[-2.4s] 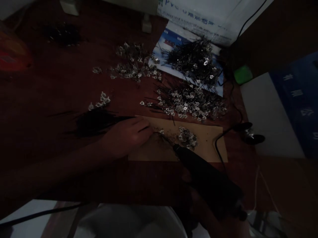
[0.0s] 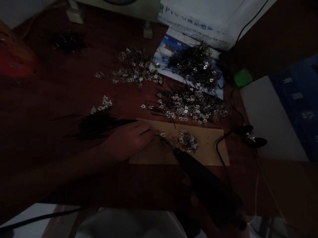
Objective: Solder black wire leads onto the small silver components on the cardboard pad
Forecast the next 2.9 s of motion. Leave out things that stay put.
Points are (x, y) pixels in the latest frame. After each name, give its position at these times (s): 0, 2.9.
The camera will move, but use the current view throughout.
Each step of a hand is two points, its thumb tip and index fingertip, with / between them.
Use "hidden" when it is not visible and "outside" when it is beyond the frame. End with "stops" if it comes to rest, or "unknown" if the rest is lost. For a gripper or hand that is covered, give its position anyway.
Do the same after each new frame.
left hand: (150, 135)/(148, 137) (171, 131)/(170, 131)

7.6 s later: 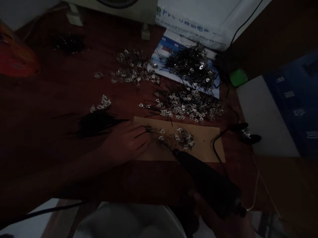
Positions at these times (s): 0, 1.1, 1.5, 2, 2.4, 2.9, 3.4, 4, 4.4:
right hand: (196, 188)/(198, 180) (194, 189)/(194, 183) (194, 188)/(194, 176) (195, 188)/(193, 182) (196, 188)/(191, 182) (193, 189)/(190, 185) (193, 188)/(189, 181) (195, 185)/(192, 178) unknown

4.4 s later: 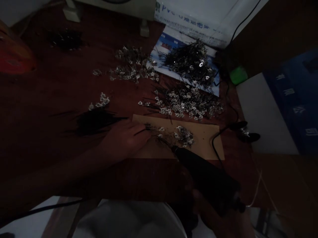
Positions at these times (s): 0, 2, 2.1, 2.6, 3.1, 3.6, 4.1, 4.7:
black soldering gun: hidden hidden (222, 174) (211, 169) (212, 169) (207, 165) (207, 162) (207, 162)
small bunch of black wire leads: (144, 130) (141, 126) (145, 128) (148, 126) (150, 127) (146, 125) stops
left hand: (148, 135)/(146, 137) (145, 115)/(145, 109) (146, 121)/(145, 118) (145, 125)/(142, 125) (145, 130)/(150, 130) (146, 129)/(148, 129) (150, 128)/(147, 129) (149, 129)/(146, 129)

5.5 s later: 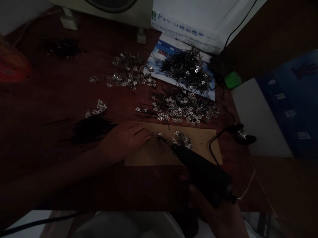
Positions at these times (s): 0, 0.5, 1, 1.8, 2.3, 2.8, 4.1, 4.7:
black soldering gun: (204, 170) (205, 168) (206, 165) (207, 165) (207, 165) (213, 170) (206, 171) (218, 175)
right hand: (189, 181)/(188, 176) (189, 177)/(188, 180) (192, 174)/(186, 173) (193, 174)/(186, 174) (192, 174)/(186, 174) (197, 180)/(188, 178) (190, 181)/(189, 176) (200, 186)/(194, 183)

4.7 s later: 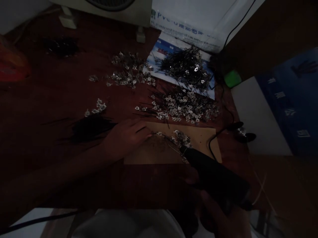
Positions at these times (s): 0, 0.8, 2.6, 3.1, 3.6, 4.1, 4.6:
black soldering gun: (217, 173) (225, 171) (244, 124) (241, 124) (237, 126) (241, 126) (242, 126)
small bunch of black wire leads: (144, 130) (144, 129) hidden (156, 137) (134, 131) (132, 130) (147, 126)
right hand: (200, 184)/(193, 181) (209, 181)/(198, 179) (227, 129)/(218, 130) (226, 130)/(213, 132) (222, 134)/(209, 137) (225, 134)/(211, 136) (226, 134)/(211, 134)

